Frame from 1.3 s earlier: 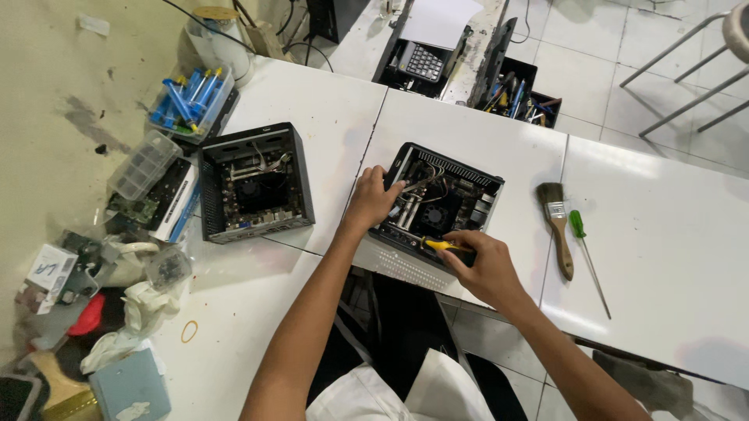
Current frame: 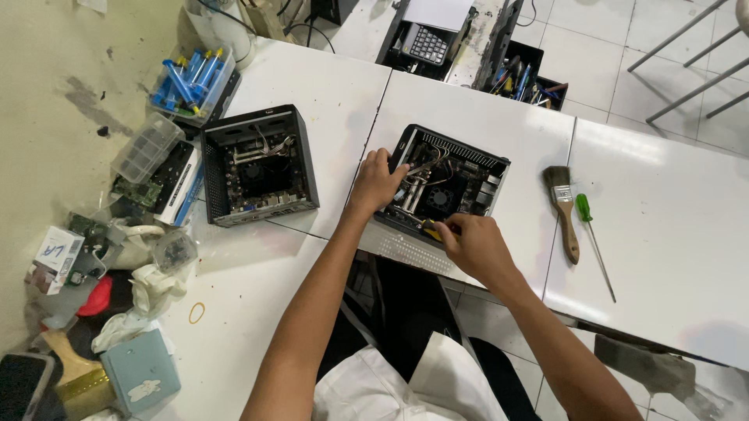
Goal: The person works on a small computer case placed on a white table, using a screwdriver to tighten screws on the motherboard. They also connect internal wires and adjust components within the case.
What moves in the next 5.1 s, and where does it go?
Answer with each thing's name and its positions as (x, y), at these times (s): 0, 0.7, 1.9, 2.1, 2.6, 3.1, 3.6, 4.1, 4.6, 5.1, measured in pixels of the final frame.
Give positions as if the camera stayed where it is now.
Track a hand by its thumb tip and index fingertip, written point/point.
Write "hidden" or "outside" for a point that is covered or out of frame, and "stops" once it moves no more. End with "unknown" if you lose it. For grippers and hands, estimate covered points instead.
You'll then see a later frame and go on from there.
right hand: (436, 229)/(440, 231) (445, 235)/(446, 223) (453, 223)/(444, 232) (459, 223)/(448, 239) (443, 237)/(442, 242) (443, 241)/(447, 235) (448, 238)/(450, 210) (453, 227)/(442, 243) (455, 239)/(440, 220) (450, 229)/(447, 241)

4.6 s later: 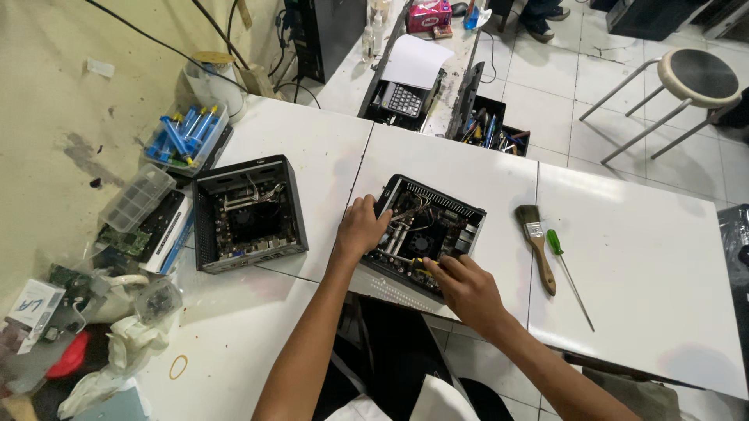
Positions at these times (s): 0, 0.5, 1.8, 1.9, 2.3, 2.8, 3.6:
right hand: (440, 276)/(425, 259) (435, 267)/(433, 279) (428, 285)/(426, 262) (438, 263)/(429, 258) (440, 259)/(434, 261) (436, 265)/(436, 297) (433, 265)/(426, 263)

